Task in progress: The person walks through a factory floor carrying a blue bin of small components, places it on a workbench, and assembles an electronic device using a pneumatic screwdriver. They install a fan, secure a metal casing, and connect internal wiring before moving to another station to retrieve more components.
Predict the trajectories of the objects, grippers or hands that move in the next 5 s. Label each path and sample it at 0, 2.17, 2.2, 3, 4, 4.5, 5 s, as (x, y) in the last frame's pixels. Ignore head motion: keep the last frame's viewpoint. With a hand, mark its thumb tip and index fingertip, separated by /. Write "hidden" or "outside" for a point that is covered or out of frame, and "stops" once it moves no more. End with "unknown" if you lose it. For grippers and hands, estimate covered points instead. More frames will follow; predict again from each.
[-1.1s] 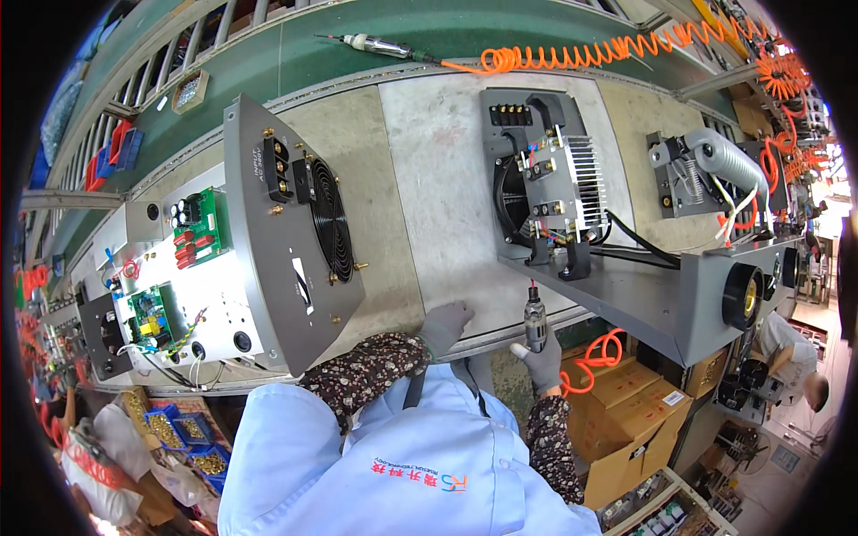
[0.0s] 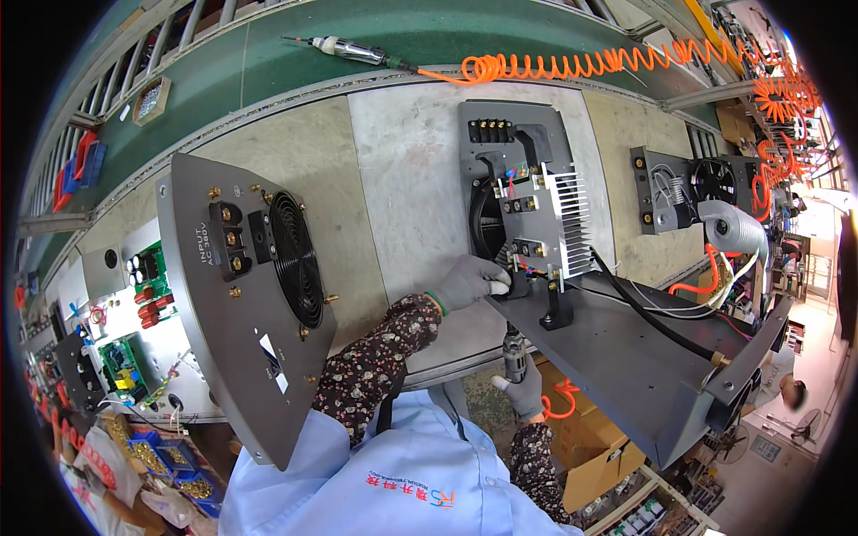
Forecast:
pneumatic screwdriver: (515, 356) (502, 355) (502, 354) (497, 335) (517, 360) (525, 376) (531, 383)
left hand: (504, 291)/(507, 281) (487, 287)/(506, 283) (487, 287)/(506, 284) (462, 277)/(484, 271) (513, 308)/(519, 298) stops
right hand: (491, 378)/(510, 354) (487, 379)/(493, 366) (487, 379)/(493, 366) (477, 364)/(489, 347) (491, 395)/(510, 374) (516, 410)/(505, 392) (534, 401)/(512, 397)

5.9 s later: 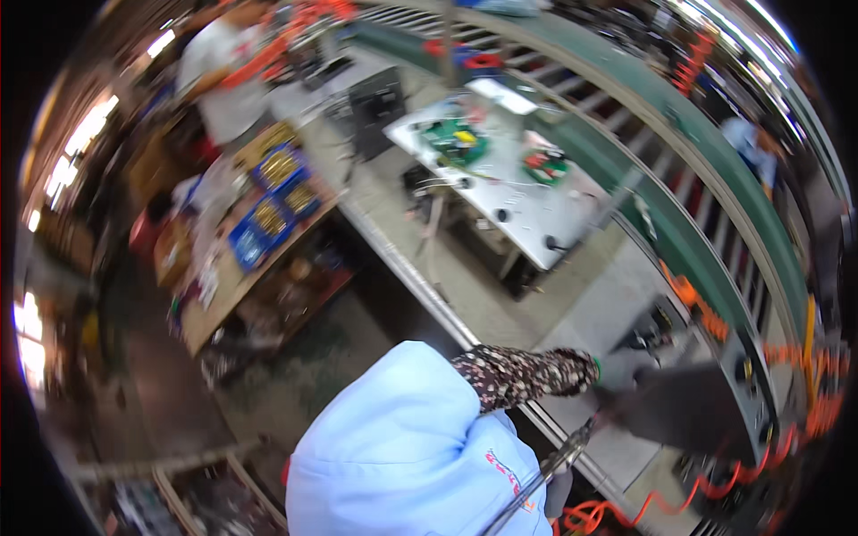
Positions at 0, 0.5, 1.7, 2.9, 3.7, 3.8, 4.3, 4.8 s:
pneumatic screwdriver: (568, 449) (547, 429) (411, 330) (429, 361) (437, 370) (437, 371) (500, 414) (591, 452)
left hand: (635, 387)/(651, 371) (435, 336)/(434, 328) (312, 208)/(313, 204) (288, 197)/(295, 194) (291, 200)/(296, 196) (291, 201)/(296, 196) (336, 225)/(343, 218) (557, 382)/(557, 379)
right hand: (556, 459)/(552, 455) (543, 447)/(539, 445) (422, 361)/(430, 372) (438, 396)/(447, 404) (443, 402)/(450, 410) (443, 403)/(450, 409) (480, 445)/(504, 440) (586, 474)/(604, 459)

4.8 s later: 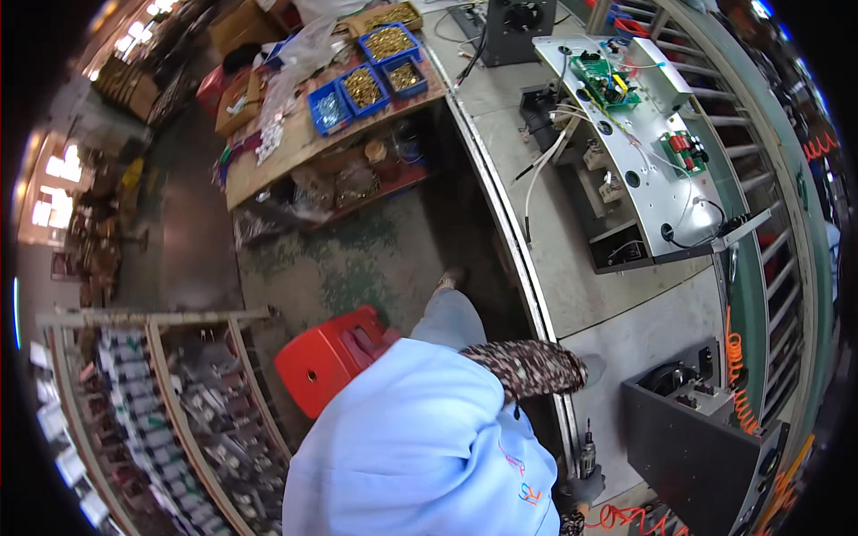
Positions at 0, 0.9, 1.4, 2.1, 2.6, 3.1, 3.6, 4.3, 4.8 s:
pneumatic screwdriver: (587, 458) (607, 470) (607, 470) (607, 470) (607, 470) hidden hidden hidden hidden
clear plastic bag of brass screws: (354, 181) (354, 181) (354, 181) (354, 181) hidden hidden hidden (354, 217) (337, 161)
left hand: (593, 373)/(593, 370) (562, 371)/(569, 372) (448, 254)/(461, 249) (473, 303)/(484, 306) (354, 297)/(356, 295) (378, 380)/(378, 384) (438, 378)/(444, 381) (381, 340)/(383, 343) (272, 192)/(343, 139)
right hand: (569, 475)/(591, 469) (573, 427)/(604, 422) (455, 259)/(456, 242) (550, 346)/(556, 344) (599, 397)/(600, 398) (367, 210)/(373, 208) (342, 212)/(346, 208) (352, 204)/(349, 201) (318, 123)/(288, 131)

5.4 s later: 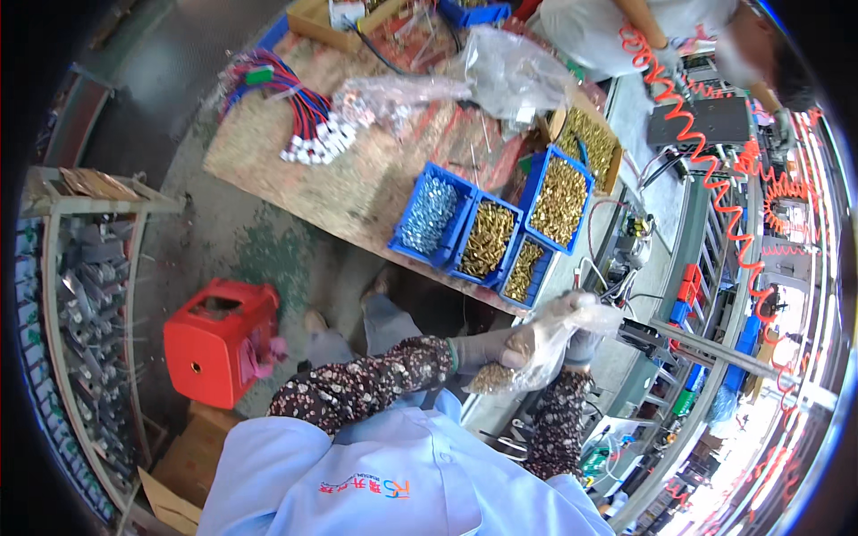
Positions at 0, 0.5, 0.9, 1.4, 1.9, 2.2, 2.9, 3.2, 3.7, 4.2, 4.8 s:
clear plastic bag of brass screws: (536, 348) (540, 308) (544, 313) (545, 316) (542, 317) (543, 311) (538, 316) (535, 327) (533, 333) (537, 329) (537, 320)
left hand: (522, 364)/(561, 340) (544, 325)/(543, 308) (555, 327)/(541, 302) (546, 314)/(538, 306) (532, 318)/(527, 312) (537, 302)/(534, 307) (534, 308)/(534, 309) (529, 316)/(529, 318) (530, 324)/(527, 323) (536, 310)/(533, 314) (537, 302)/(536, 303)
right hand: (582, 310)/(569, 305) (570, 270)/(548, 264) (571, 266)/(550, 262) (576, 272)/(557, 267) (576, 267)/(557, 261) (574, 268)/(559, 261) (569, 270)/(556, 272) (564, 279)/(551, 281) (562, 283)/(549, 290) (571, 277)/(558, 280) (574, 264)/(559, 271)

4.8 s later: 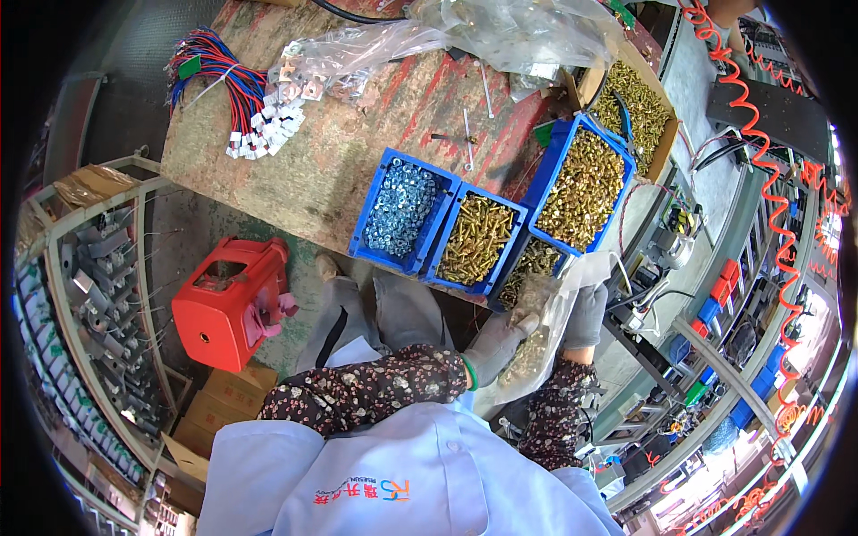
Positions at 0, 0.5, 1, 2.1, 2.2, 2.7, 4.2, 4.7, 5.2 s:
clear plastic bag of brass screws: (536, 332) (533, 348) (537, 352) (497, 130) stops
left hand: (535, 320)/(537, 314) (528, 341)/(528, 330) (529, 344)/(531, 325) (409, 208)/(426, 185) (410, 201)/(423, 191) (425, 186)/(430, 180) unknown
right hand: (591, 274)/(573, 275) (582, 295)/(563, 298) (561, 318)/(567, 318) (577, 186)/(578, 159) (565, 290)/(577, 270) (360, 377)/(362, 369) (381, 297)/(383, 297) (342, 241)/(344, 238) (356, 301)/(358, 302)

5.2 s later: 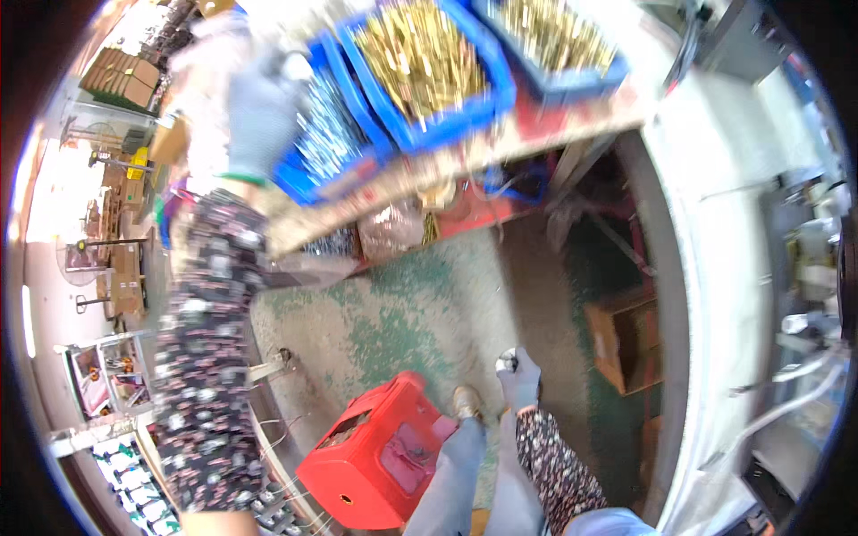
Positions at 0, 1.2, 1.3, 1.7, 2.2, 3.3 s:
left hand: (289, 76)/(305, 58) (355, 74)/(357, 76) (392, 71)/(393, 75) (649, 491)/(649, 485) (678, 485)/(682, 480) (669, 452)/(671, 444)
right hand: (500, 362)/(504, 361) (589, 453)/(596, 442) (587, 488)/(594, 481) outside/(612, 535) outside/(670, 535) outside

